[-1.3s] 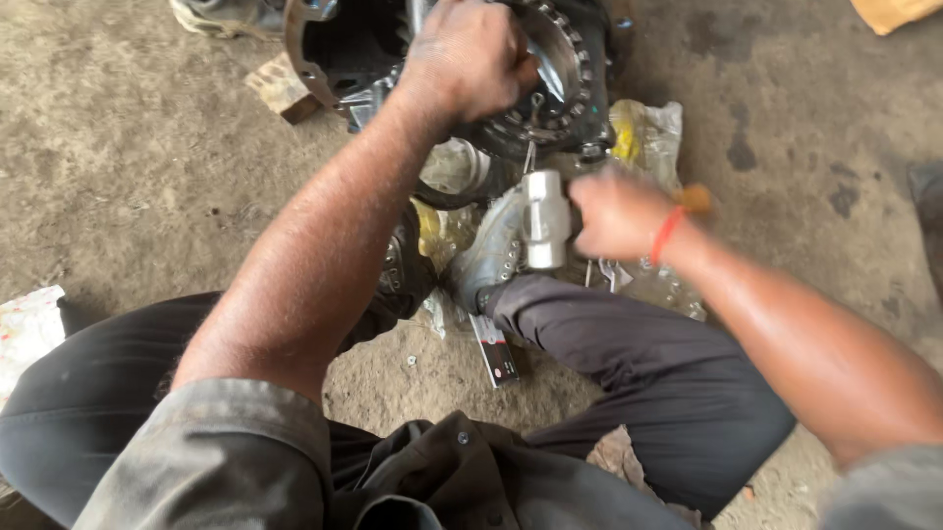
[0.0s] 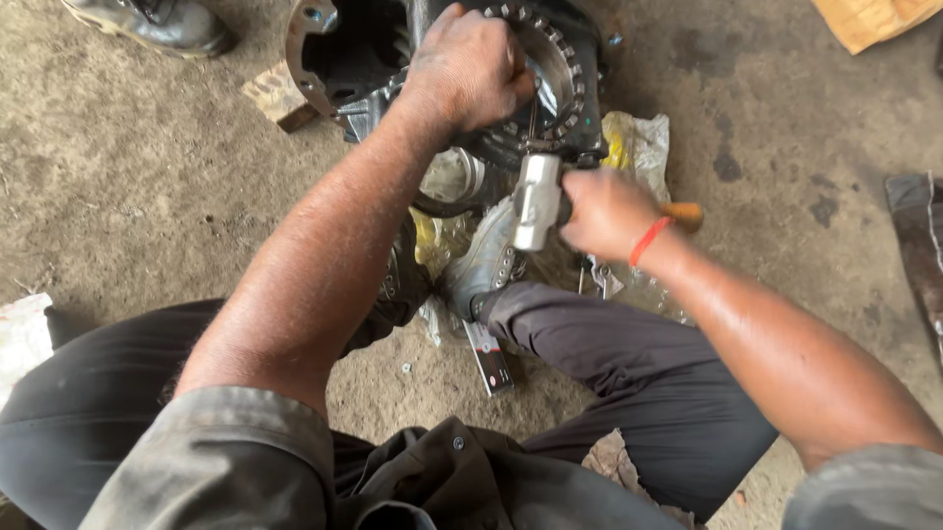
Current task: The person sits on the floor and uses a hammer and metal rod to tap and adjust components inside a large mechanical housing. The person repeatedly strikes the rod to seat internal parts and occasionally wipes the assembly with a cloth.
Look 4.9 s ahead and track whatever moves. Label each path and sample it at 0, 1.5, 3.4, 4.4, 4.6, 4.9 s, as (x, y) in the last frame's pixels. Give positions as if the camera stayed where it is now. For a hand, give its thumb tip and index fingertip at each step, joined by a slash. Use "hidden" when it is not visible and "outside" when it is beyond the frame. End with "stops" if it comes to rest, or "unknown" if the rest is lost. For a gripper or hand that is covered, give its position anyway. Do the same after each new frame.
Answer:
steel hammer with orange handle: (553, 203) (525, 292) (555, 265) stops
large black flanged metal housing: (435, 81) (458, 47) hidden (454, 114) stops
thin metal cotter pin: (533, 121) (533, 121) hidden (512, 202) (513, 201) (514, 179)
left hand: (530, 78)/(505, 86) (530, 34)/(513, 49) unknown
right hand: (563, 242)/(568, 227) (548, 309)/(547, 289) (606, 190)/(605, 184) (516, 228)/(523, 211) (536, 226)/(529, 206) (556, 147)/(550, 151)

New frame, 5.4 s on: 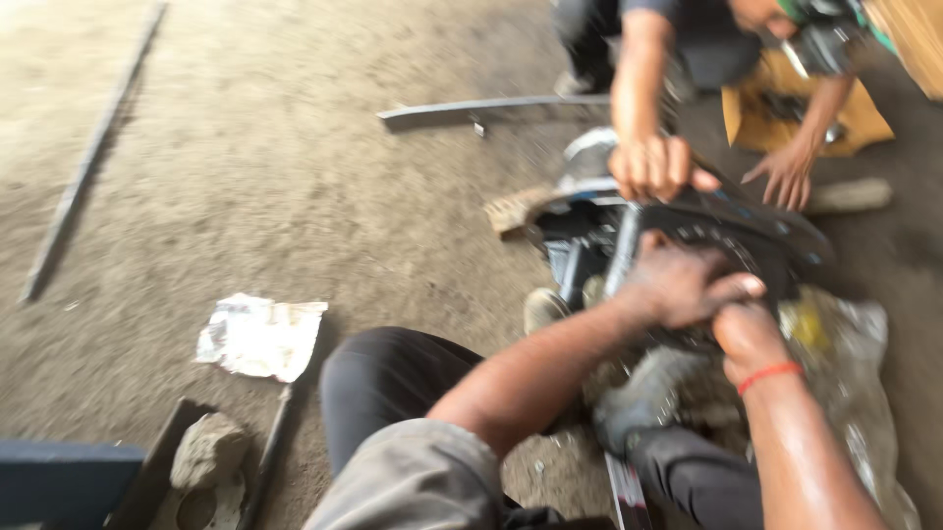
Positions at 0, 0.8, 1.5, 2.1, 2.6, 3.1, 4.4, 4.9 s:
large black flanged metal housing: (663, 236) (676, 241) (678, 243) (675, 243) (672, 245) (683, 253) (675, 250) (675, 250)
left hand: (755, 287)/(723, 275) (783, 349)/(734, 314) (776, 286)/(747, 283) (779, 287)/(748, 280) (778, 294)/(747, 276) (774, 285)/(745, 273) (804, 359)/(779, 330) outside
right hand: (705, 277)/(701, 245) (756, 293)/(724, 269) (733, 318)/(720, 311) (744, 294)/(730, 307) (747, 300)/(739, 309) (828, 244)/(811, 252) outside (747, 374)/(746, 365)

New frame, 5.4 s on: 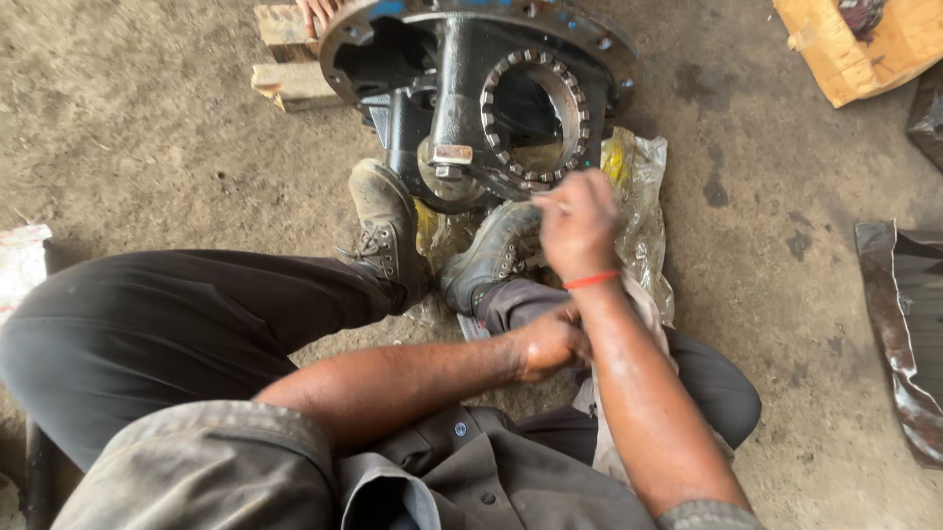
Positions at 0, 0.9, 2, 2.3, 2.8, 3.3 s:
beige cloth rag: (619, 390) (561, 370) (422, 116) (469, 167) (479, 282) (498, 262)
left hand: (597, 354)/(618, 321) (572, 347)/(582, 339) (377, 58)/(382, 48) (434, 177)/(443, 167) (431, 300)/(419, 294) (495, 308)/(492, 289)
right hand: (566, 196)/(578, 200) (511, 192)/(523, 186) (553, 169)/(555, 159) (583, 234)/(575, 227) (582, 234)/(584, 231) (525, 196)/(524, 175)

